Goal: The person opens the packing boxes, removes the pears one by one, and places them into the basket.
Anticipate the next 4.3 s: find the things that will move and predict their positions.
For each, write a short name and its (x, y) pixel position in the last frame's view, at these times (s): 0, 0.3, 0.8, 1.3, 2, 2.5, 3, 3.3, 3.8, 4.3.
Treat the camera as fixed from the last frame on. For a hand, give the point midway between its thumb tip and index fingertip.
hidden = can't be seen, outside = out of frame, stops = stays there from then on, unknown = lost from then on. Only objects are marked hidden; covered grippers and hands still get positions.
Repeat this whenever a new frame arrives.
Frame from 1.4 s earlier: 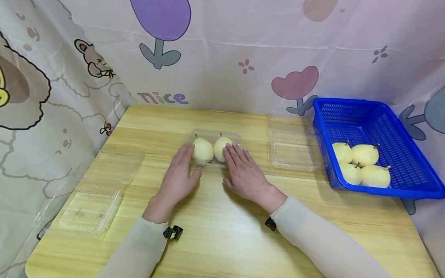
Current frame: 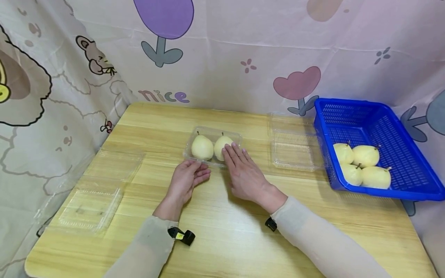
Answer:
left hand: (196, 163) (201, 164) (211, 167) (217, 166) (217, 166) (217, 167) (219, 168) stops
right hand: (224, 166) (224, 166) (225, 166) (222, 163) (242, 138) (240, 142) (237, 145) (234, 149) stops

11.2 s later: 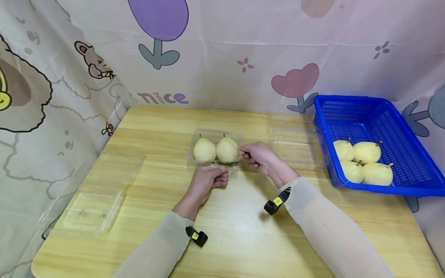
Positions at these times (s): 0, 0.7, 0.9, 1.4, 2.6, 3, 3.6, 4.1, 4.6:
clear plastic clamshell box: (216, 150) (216, 149) (216, 148) (217, 145) (221, 142) (221, 142) (222, 141) (222, 141) (226, 144)
left hand: (222, 172) (221, 169) (222, 170) (222, 170) (224, 171) (220, 171) (194, 141) (201, 151) (207, 155)
right hand: (236, 150) (235, 145) (237, 139) (242, 134) (247, 127) (243, 135) (229, 143) (227, 152) (234, 154)

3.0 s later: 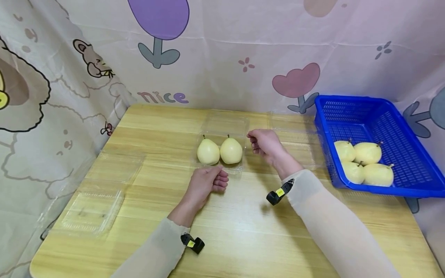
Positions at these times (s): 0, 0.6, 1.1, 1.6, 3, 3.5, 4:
clear plastic clamshell box: (222, 142) (222, 141) (222, 142) (226, 144) (230, 146) hidden hidden
pale yellow pear: (231, 151) (231, 151) (231, 151) (231, 151) (241, 154) stops
left hand: (220, 172) (194, 142) (201, 151) (207, 156) (213, 157) unknown
right hand: (243, 135) (230, 144) (227, 152) (234, 155) (238, 146) (236, 149) (236, 155)

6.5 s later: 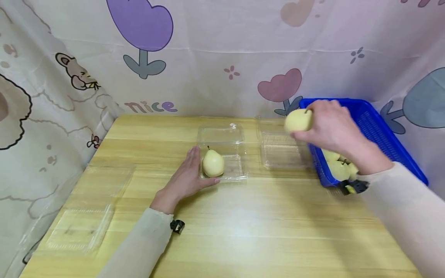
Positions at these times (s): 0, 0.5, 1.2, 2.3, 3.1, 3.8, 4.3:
pale yellow pear: (299, 122) (338, 104) (326, 126) (322, 132) stops
right hand: (297, 127) (338, 105) (326, 128) (322, 131) (325, 114) (289, 106) (230, 137)

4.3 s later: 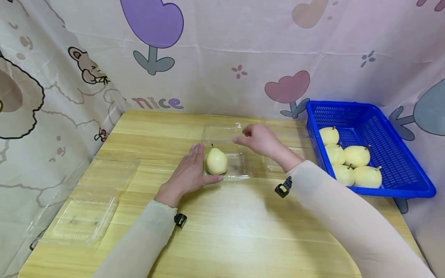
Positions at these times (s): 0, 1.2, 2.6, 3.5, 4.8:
pale yellow pear: (216, 161) (218, 162) (219, 158) (267, 115) (354, 124)
right hand: (234, 136) (214, 162) (216, 159) (265, 121) (356, 127)

